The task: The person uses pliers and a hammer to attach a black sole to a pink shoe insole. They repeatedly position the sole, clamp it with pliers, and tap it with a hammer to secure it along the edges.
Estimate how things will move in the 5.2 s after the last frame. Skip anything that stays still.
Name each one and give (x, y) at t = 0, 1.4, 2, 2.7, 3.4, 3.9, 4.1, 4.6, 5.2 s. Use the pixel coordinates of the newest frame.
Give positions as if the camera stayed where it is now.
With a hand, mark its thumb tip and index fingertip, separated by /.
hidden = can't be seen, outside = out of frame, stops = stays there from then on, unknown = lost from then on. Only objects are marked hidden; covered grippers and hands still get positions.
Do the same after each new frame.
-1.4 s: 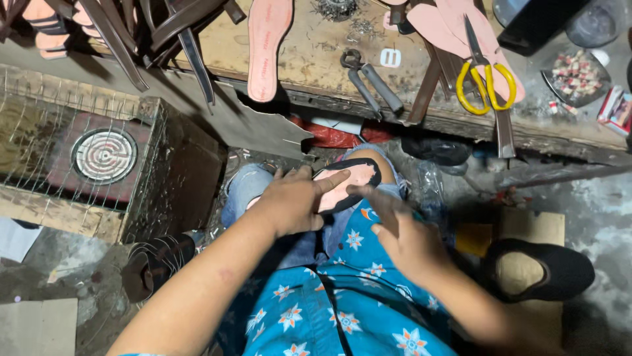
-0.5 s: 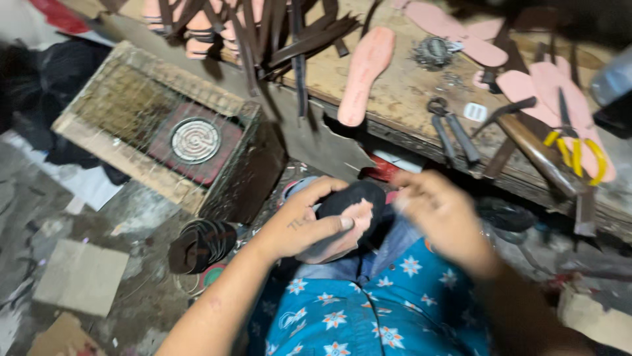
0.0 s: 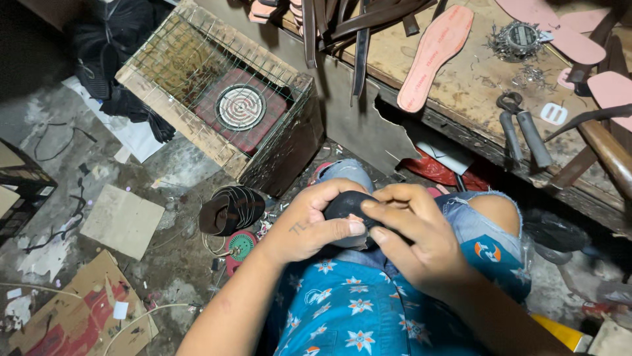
black shoe on a last with pink insole: (350, 218) (370, 201) (406, 191) (372, 223) (365, 225) (366, 234) (363, 233) (365, 239) (369, 217)
left hand: (358, 226)/(366, 205) (312, 171)/(321, 155) (400, 276)/(399, 238) (371, 187)/(381, 173) (371, 215)/(348, 195) (378, 216)/(386, 165) (368, 201)/(369, 158) (356, 193)/(372, 169) (382, 224)/(368, 151)
right hand: (379, 232)/(372, 206) (427, 244)/(441, 220) (441, 185)/(414, 176) (398, 224)/(376, 207) (401, 213)/(392, 198) (378, 193)/(367, 190) (390, 189)/(389, 168) (376, 177)/(380, 178) (436, 151)/(444, 133)

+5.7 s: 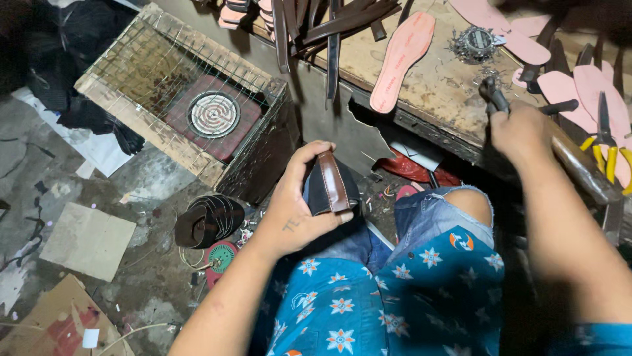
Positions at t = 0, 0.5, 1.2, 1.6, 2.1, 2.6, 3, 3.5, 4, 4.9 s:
black shoe on a last with pink insole: (331, 188) (337, 178) (384, 214) (374, 168) (356, 157) (347, 171) (351, 184) (368, 211) (362, 160) (363, 147)
grey-handled pincer pliers: (497, 99) (522, 141) (422, 259) (407, 203) (390, 205) (380, 220) (385, 234) (413, 244) (396, 203) (412, 205)
left hand: (346, 217)/(327, 146) (346, 202)/(331, 136) (390, 228)/(382, 173) (374, 192)/(361, 124) (358, 183)/(355, 114) (346, 200)/(352, 133) (350, 211)/(361, 144) (359, 235)/(388, 176) (362, 183)/(362, 118) (375, 172)/(362, 97)
right hand: (496, 109)/(506, 109) (504, 162)/(514, 126) (410, 286)/(412, 274) (390, 210)/(405, 194) (370, 212)/(362, 189) (382, 228)/(367, 234) (392, 232)/(366, 231) (415, 272)/(403, 269) (375, 208)/(371, 198) (404, 219)/(412, 195)

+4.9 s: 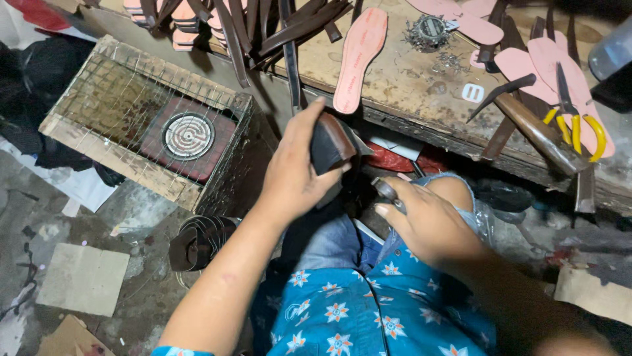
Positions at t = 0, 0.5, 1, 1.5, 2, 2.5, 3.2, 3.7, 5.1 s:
black shoe on a last with pink insole: (332, 144) (336, 249) (342, 236) (317, 176) (322, 188) (287, 168) (384, 199) (377, 204) (390, 212)
grey-handled pincer pliers: (389, 195) (389, 218) (380, 229) (354, 208) (360, 212) (356, 206) (419, 232) (413, 232) (397, 245)
left hand: (348, 167)/(320, 95) (348, 271)/(324, 199) (357, 243)/(336, 189) (323, 200)/(300, 135) (333, 206)/(305, 151) (304, 185)/(250, 128) (386, 204)/(385, 182) (385, 222)/(387, 193) (385, 209)/(370, 203)
right hand: (387, 209)/(392, 184) (374, 241)/(362, 226) (352, 255)/(354, 221) (352, 226)/(351, 190) (345, 215)/(351, 197) (347, 227)/(353, 201) (429, 259)/(428, 232) (416, 252)/(420, 232) (411, 268)/(411, 239)

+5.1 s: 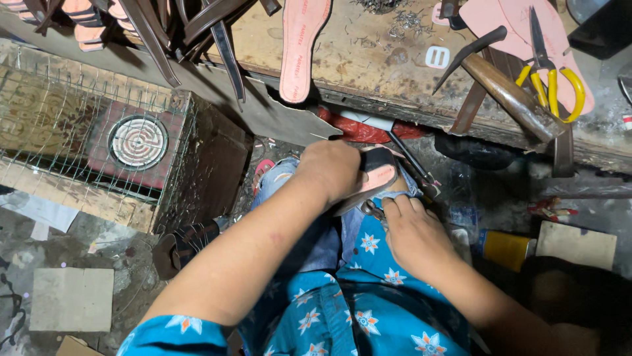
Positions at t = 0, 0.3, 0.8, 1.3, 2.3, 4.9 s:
black shoe on a last with pink insole: (363, 178) (352, 178) (338, 173) (343, 172) (342, 171) (149, 160)
grey-handled pincer pliers: (374, 211) (393, 206) (356, 221) (357, 219) (402, 190) hidden
left hand: (358, 176)/(343, 172) (348, 200)/(340, 158) (316, 207)/(316, 168) (322, 204)/(318, 170) (319, 200)/(317, 158) (149, 185)/(146, 185)
right hand: (390, 230)/(387, 202) (396, 224)/(396, 201) (347, 226)/(337, 220) (350, 224)/(332, 203) (391, 208)/(395, 191) unknown

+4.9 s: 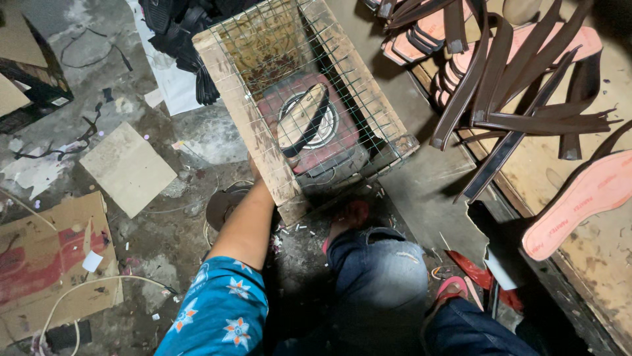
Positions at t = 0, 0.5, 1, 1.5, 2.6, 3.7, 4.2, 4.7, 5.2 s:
black shoe on a last with pink insole: (302, 119) (301, 116) (294, 117) (225, 214) (468, 289) (473, 285) (478, 300) (482, 293) (485, 292)
grey-handled pincer pliers: hidden hidden hidden (448, 296) (436, 323) (424, 293) (448, 311) (447, 296) (450, 298)
left hand: (288, 136)/(282, 132) (289, 137)/(286, 136) (266, 132)/(261, 123) (235, 248)/(246, 222) (415, 287)/(442, 263) (422, 277)/(442, 248) (426, 294)/(453, 265) (443, 290)/(470, 259) (451, 292)/(470, 254)

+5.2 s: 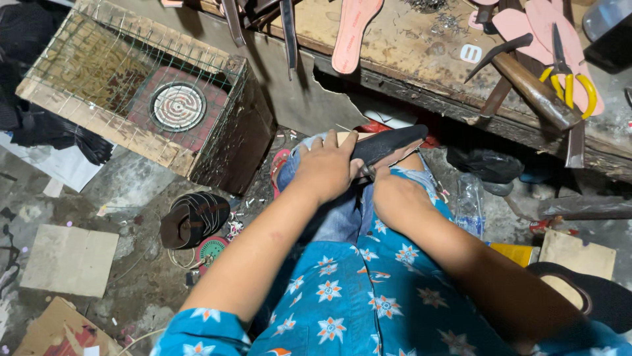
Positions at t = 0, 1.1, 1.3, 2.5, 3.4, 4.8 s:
black shoe on a last with pink insole: (375, 150) (378, 151) (379, 153) (382, 161) stops
grey-handled pincer pliers: (367, 173) (388, 168) (393, 170) (401, 176) (419, 207) (403, 179)
left hand: (357, 166)/(352, 134) (373, 167)/(363, 139) (375, 169)/(366, 138) (387, 183)/(370, 143) (383, 177)/(378, 140) (387, 172)/(374, 147)
right hand: (385, 188)/(389, 180) (399, 179)/(407, 170) (404, 182)/(412, 172) (405, 196)/(412, 178) (397, 195)/(394, 188) (400, 191)/(406, 174)

